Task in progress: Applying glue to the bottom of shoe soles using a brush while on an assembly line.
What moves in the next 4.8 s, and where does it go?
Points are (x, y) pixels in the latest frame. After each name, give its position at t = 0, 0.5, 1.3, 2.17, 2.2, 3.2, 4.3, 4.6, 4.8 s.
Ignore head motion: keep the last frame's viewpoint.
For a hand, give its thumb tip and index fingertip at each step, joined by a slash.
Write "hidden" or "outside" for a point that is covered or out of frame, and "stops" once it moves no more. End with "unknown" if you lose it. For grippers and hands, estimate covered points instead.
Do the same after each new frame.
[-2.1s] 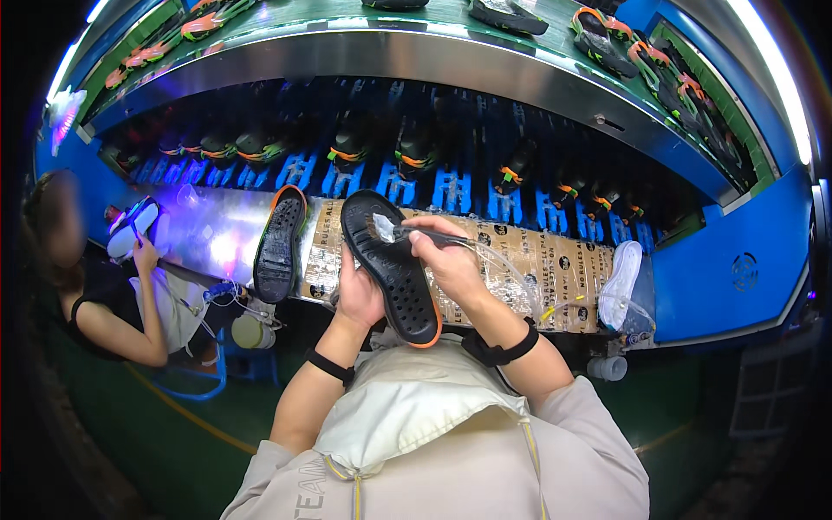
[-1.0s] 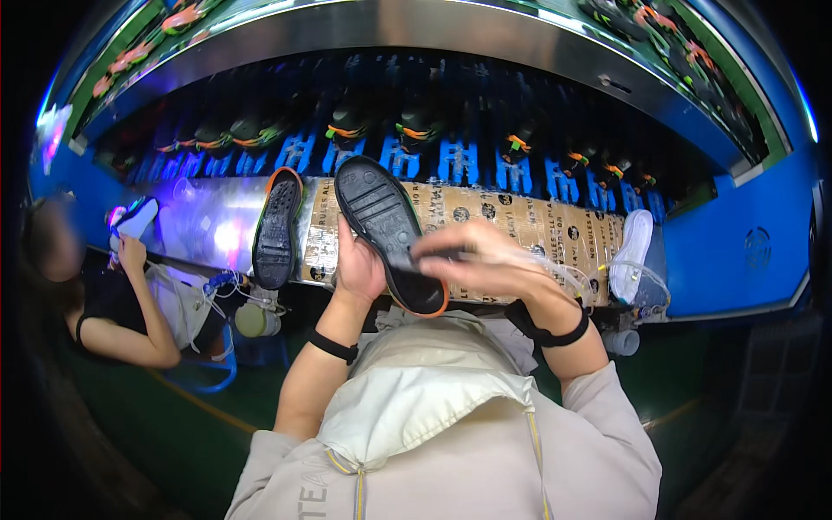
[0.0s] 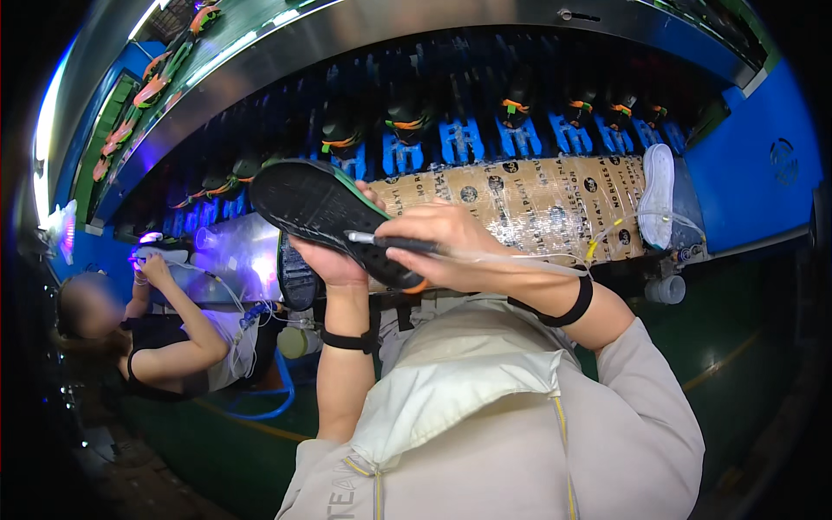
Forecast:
black shoe sole with orange and green rim: (333, 221) (289, 194) (420, 165) (385, 244) (386, 240) (382, 236) (328, 204) (309, 199) (304, 202)
glue brush with clear feed tube: (400, 243) (397, 243) (413, 237) (423, 199) (416, 193) (379, 191) (385, 277) (386, 270) (400, 310)
left hand: (287, 219)/(344, 179) (235, 199)/(315, 148) (412, 116)/(430, 162) (358, 261)/(398, 240) (360, 258)/(401, 235) (348, 250)/(383, 219) (304, 245)/(347, 202) (284, 238)/(346, 191) (275, 226)/(344, 183)
right hand: (393, 259)/(382, 241) (397, 263)/(376, 244) (414, 258)/(392, 249) (412, 203)/(407, 198) (402, 197)/(398, 192) (375, 204)/(367, 182) (384, 286)/(358, 273) (389, 290)/(364, 273) (412, 330)/(384, 322)

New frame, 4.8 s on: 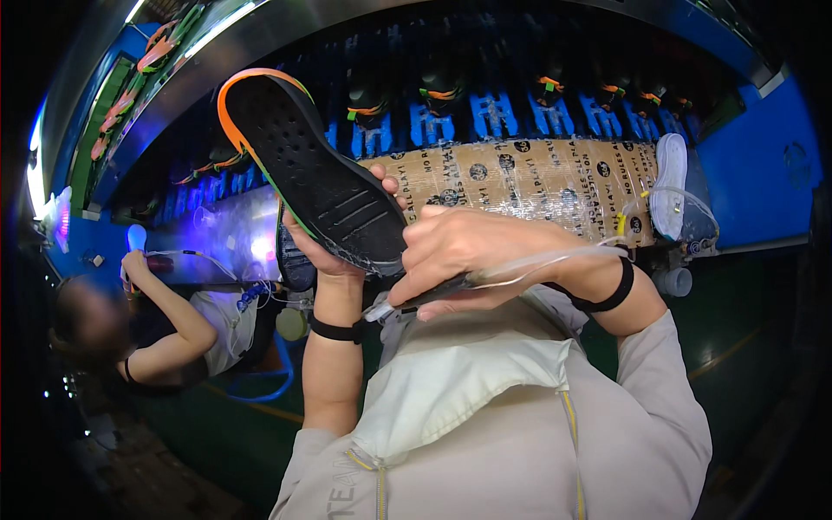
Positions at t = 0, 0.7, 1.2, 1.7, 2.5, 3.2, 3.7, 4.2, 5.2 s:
black shoe sole with orange and green rim: (312, 175) (369, 132) (409, 149) (400, 164) (373, 187) (308, 225) (269, 230) (253, 237) (253, 237)
black shoe sole with orange and green rim: hidden hidden hidden hidden hidden hidden hidden (171, 20) (255, 91)
glue brush with clear feed tube: (419, 296) (426, 253) (440, 250) (437, 198) (419, 202) (476, 185) (493, 194) (487, 199) (499, 181)
left hand: (280, 203)/(357, 155) (302, 162)/(382, 140) (365, 143)/(399, 147) (350, 164)/(394, 159) (331, 200)/(373, 180) (284, 241)/(307, 225) (254, 239)/(252, 238) (165, 56)/(159, 38) (274, 106)/(271, 84)
right hand: (431, 317)/(402, 309) (433, 270)/(406, 254) (446, 259)/(411, 246) (439, 218)/(424, 200) (424, 216)/(408, 203) (474, 191)/(468, 180) (491, 203)/(488, 185) (482, 210)/(479, 189) (500, 192)/(497, 178)

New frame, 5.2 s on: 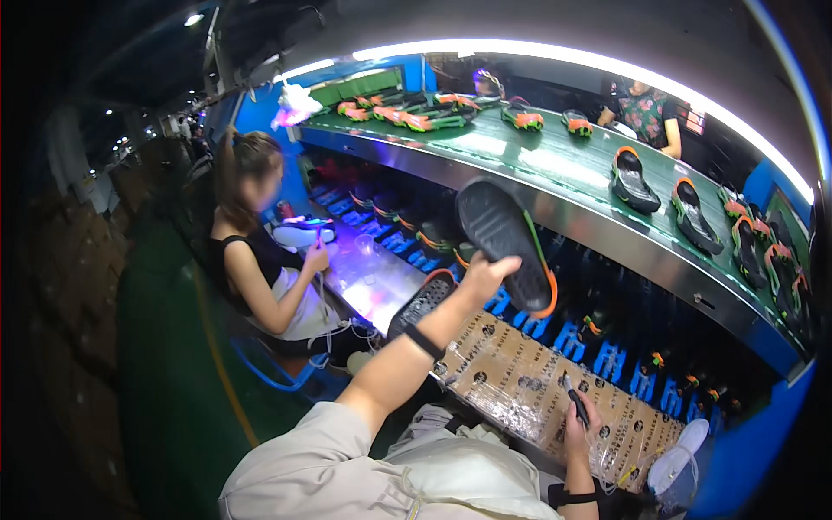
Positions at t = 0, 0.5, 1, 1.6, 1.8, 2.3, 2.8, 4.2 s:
black shoe sole with orange and green rim: (508, 244) (510, 367) (510, 381) (511, 382) (509, 366) (509, 376) (499, 329) (563, 324)
glue brush with clear feed tube: (576, 400) (557, 377) (544, 355) (534, 359) (530, 396) (538, 360) (505, 388) (532, 367)
left hand: (513, 264)/(517, 248) (480, 345)/(521, 356) (485, 347)/(525, 363) (490, 349)/(526, 362) (486, 339)/(523, 352) (485, 342)/(525, 355) (478, 315)/(521, 322) (576, 284)/(562, 325)
right hand: (571, 408)/(576, 398) (556, 378)/(554, 370) (538, 354)/(536, 345) (527, 359)/(532, 351) (521, 402)/(523, 396) (534, 368)/(529, 353) (499, 394)/(496, 375) (526, 378)/(517, 356)

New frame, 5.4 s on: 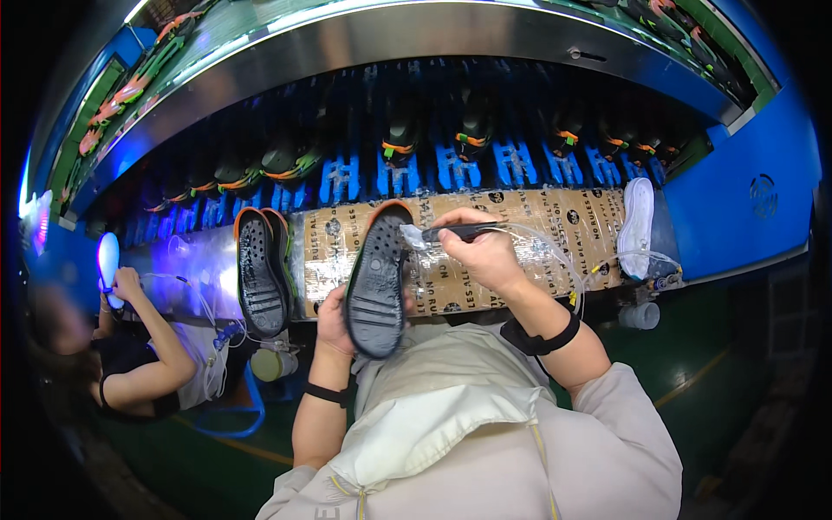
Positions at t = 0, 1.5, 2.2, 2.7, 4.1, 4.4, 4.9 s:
black shoe sole with orange and green rim: (380, 278) (370, 243) (319, 210) (296, 197) (406, 202) (395, 204) (391, 226)
glue brush with clear feed tube: (449, 233) (389, 210) (385, 311) (395, 314) (430, 315) (423, 323) (468, 248)
left hand: (348, 284)/(392, 274) (330, 250)/(370, 219) (299, 243)/(354, 207) (258, 228)/(325, 176) (361, 182)/(394, 190) (357, 188)/(390, 192) (356, 209)/(388, 214)
right hand: (438, 237)/(433, 231) (382, 225)/(370, 205) (383, 322)/(358, 316) (398, 327)/(369, 317) (433, 334)/(413, 324) (429, 338)/(398, 324) (479, 259)/(452, 247)

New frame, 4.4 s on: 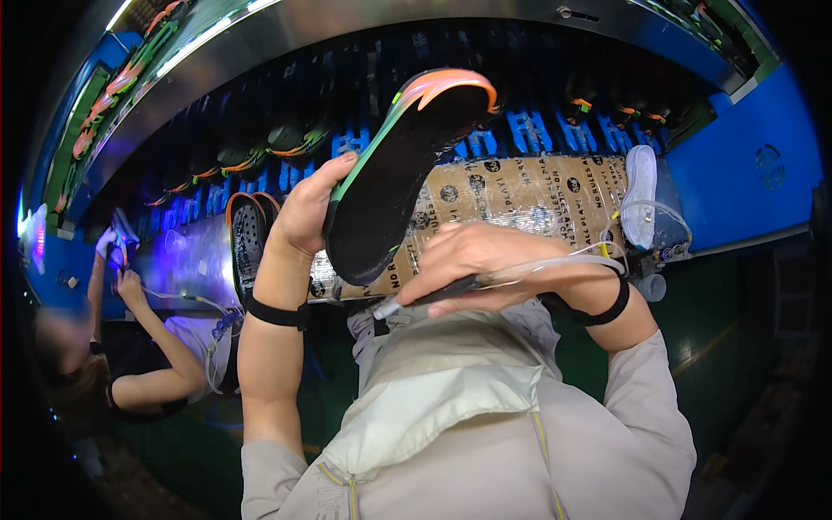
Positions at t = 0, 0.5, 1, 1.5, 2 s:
black shoe sole with orange and green rim: (394, 172) (391, 196) (395, 196) (381, 202) (393, 212)
glue brush with clear feed tube: (429, 295) (474, 214) (452, 225) (428, 274) (451, 188)
left hand: (353, 157)/(388, 159) (354, 181)/(387, 184) (352, 193)/(392, 183) (345, 210)/(389, 196) (367, 238)/(379, 197)
right hand: (436, 311)/(402, 296) (485, 226)/(456, 213) (447, 224)/(432, 203) (428, 289)/(402, 272) (444, 191)/(436, 178)

